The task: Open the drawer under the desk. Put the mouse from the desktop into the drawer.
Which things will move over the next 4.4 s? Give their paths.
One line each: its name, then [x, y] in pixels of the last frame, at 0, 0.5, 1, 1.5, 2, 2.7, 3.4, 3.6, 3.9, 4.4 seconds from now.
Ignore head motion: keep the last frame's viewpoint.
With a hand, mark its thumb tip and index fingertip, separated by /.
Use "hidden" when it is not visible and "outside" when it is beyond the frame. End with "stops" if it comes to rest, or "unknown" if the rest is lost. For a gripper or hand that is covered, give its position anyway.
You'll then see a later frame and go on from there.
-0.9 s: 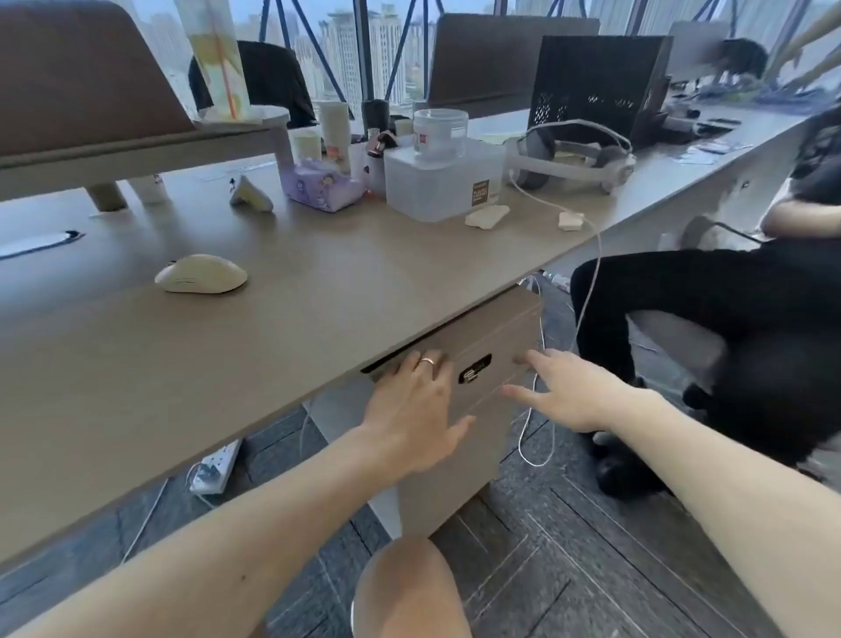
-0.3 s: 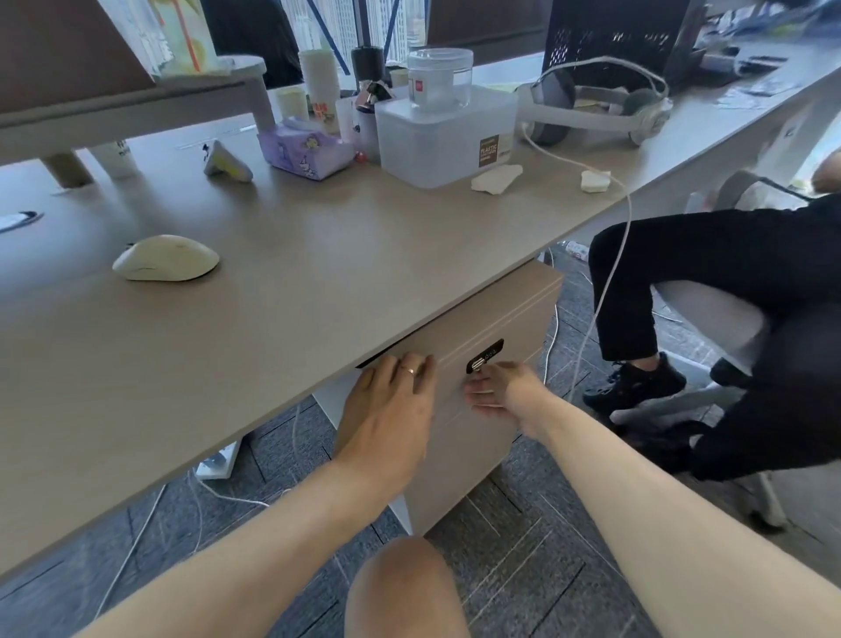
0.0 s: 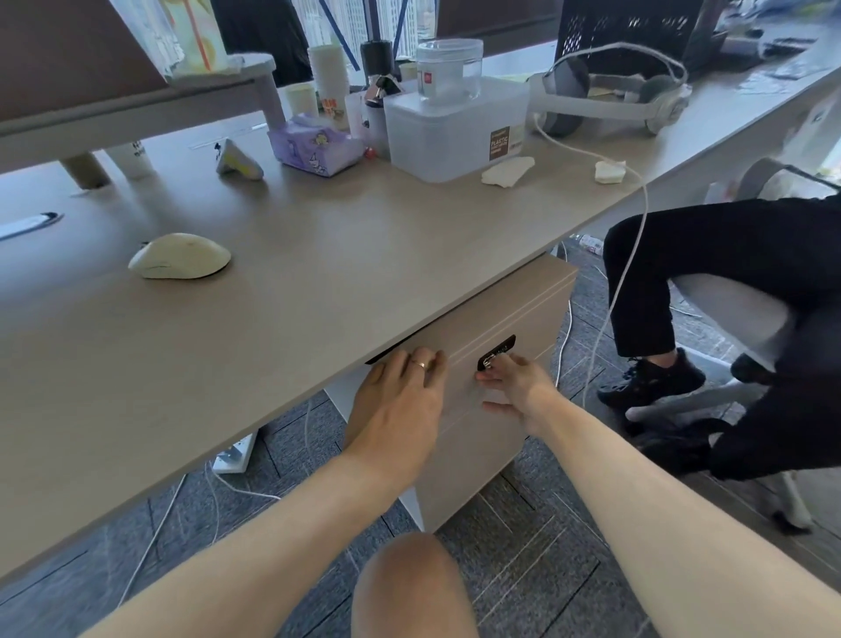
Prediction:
light wooden drawer with black lock: [489, 360] [526, 402] [584, 455] [584, 454] [563, 436] stops
white computer mouse: [180, 258] [180, 258] [180, 258] [180, 258] [180, 258] [180, 258] [153, 259] [151, 251] [188, 278] [434, 277]
left hand: [442, 406]/[441, 352] [495, 411]/[445, 350] [504, 459]/[446, 350] [505, 461]/[447, 354] [526, 445]/[452, 354] [135, 339]/[101, 297] [132, 333]/[110, 295] [129, 334]/[109, 297] [125, 342]/[102, 308] [325, 384]/[297, 319]
right hand: [492, 358]/[489, 363] [547, 405]/[533, 407] [656, 492]/[629, 488] [671, 507]/[651, 505] [700, 488]/[711, 483] [186, 306]/[198, 257] [159, 275]/[128, 248] [159, 272]/[131, 243] [197, 304]/[165, 272] [436, 309]/[408, 262]

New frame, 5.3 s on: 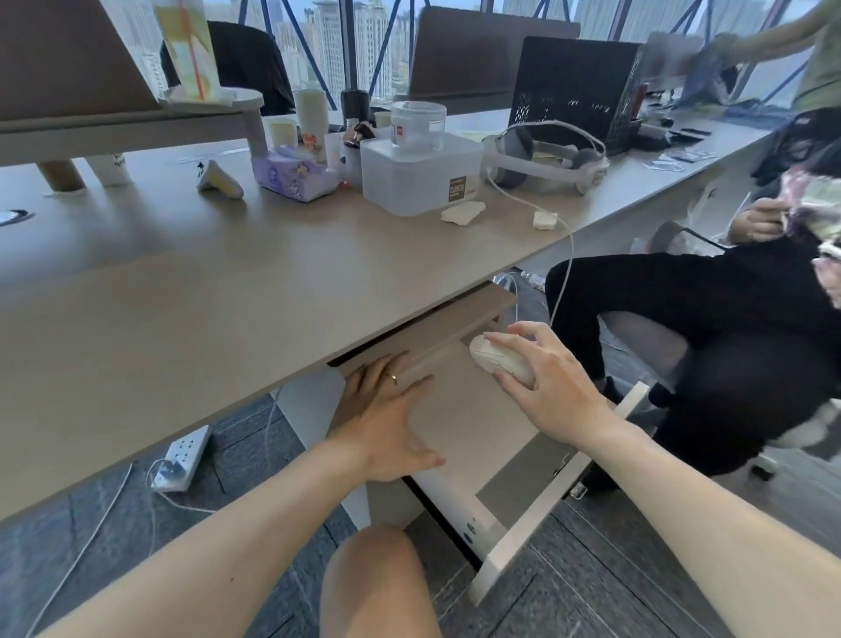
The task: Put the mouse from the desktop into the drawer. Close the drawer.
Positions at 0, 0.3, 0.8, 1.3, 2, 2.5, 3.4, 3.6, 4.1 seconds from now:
light wooden drawer with black lock: [519, 474] [519, 474] [519, 474] [519, 474] [519, 474] [526, 461] [474, 408] [459, 395] [451, 383]
white computer mouse: [501, 359] [482, 389] [476, 398] [475, 404] [478, 403] [478, 403] [478, 403] hidden hidden
left hand: [445, 453]/[432, 370] [445, 456]/[437, 390] [444, 454]/[424, 423] [446, 454]/[422, 425] [444, 457]/[420, 429] [453, 454]/[397, 345] [435, 428]/[400, 348] [409, 407]/[400, 349] [361, 402]/[395, 357]
right hand: [496, 373]/[488, 336] [489, 413]/[472, 389] [476, 415]/[463, 391] [488, 421]/[470, 377] [485, 421]/[468, 366] [570, 444]/[630, 436] [479, 368]/[499, 369] [466, 356]/[481, 355] [455, 348]/[446, 354]

